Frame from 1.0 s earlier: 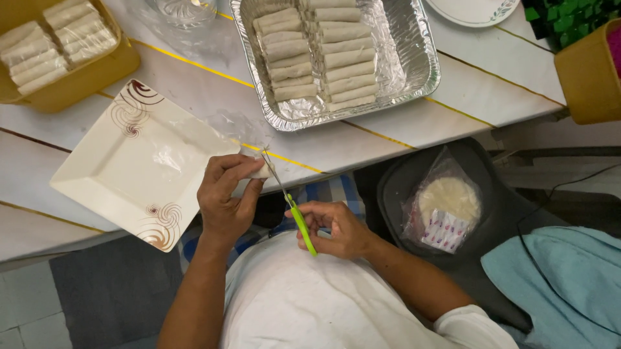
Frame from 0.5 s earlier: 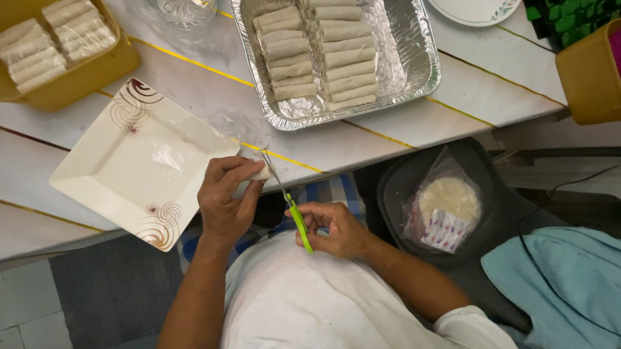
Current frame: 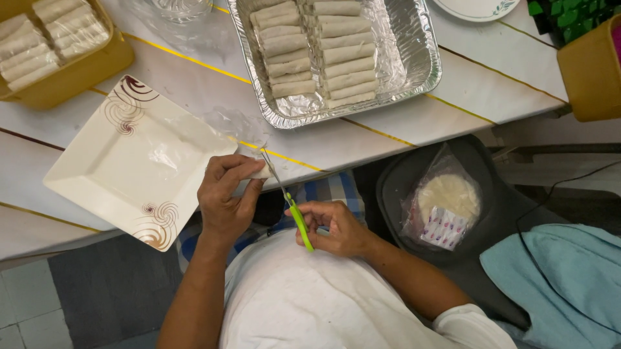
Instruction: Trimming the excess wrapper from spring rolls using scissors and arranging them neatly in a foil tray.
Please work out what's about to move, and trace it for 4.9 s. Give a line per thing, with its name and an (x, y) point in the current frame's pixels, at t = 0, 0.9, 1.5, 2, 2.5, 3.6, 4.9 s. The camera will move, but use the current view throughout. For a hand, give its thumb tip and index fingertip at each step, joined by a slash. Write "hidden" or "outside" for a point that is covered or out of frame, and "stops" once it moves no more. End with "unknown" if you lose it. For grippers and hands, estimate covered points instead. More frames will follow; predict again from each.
green-handled scissors: (291, 203) (293, 201) (295, 202) (292, 201) (292, 201) (295, 199) (328, 178)
right hand: (296, 242)/(288, 217) (298, 235)/(291, 214) (302, 239)/(290, 215) (299, 237)/(289, 215) (298, 238)/(288, 215) (300, 232)/(293, 214) (332, 213)/(324, 185)

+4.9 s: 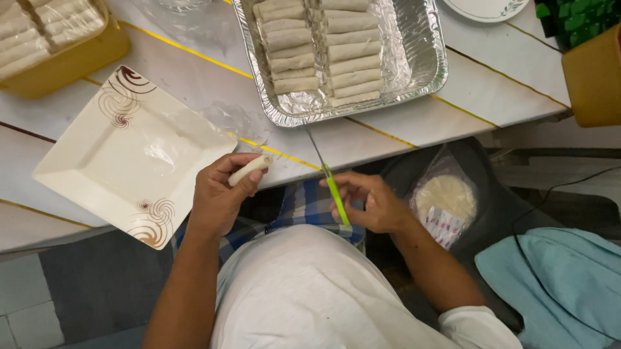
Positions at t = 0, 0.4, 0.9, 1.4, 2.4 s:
green-handled scissors: (330, 178) (304, 194) (297, 198) stops
left hand: (259, 171)/(258, 158) (266, 171)/(264, 155) (268, 178)/(266, 160) stops
right hand: (333, 215)/(325, 186) (310, 234)/(301, 206) (304, 239)/(296, 211) (306, 237)/(296, 210) (304, 233)/(295, 207)

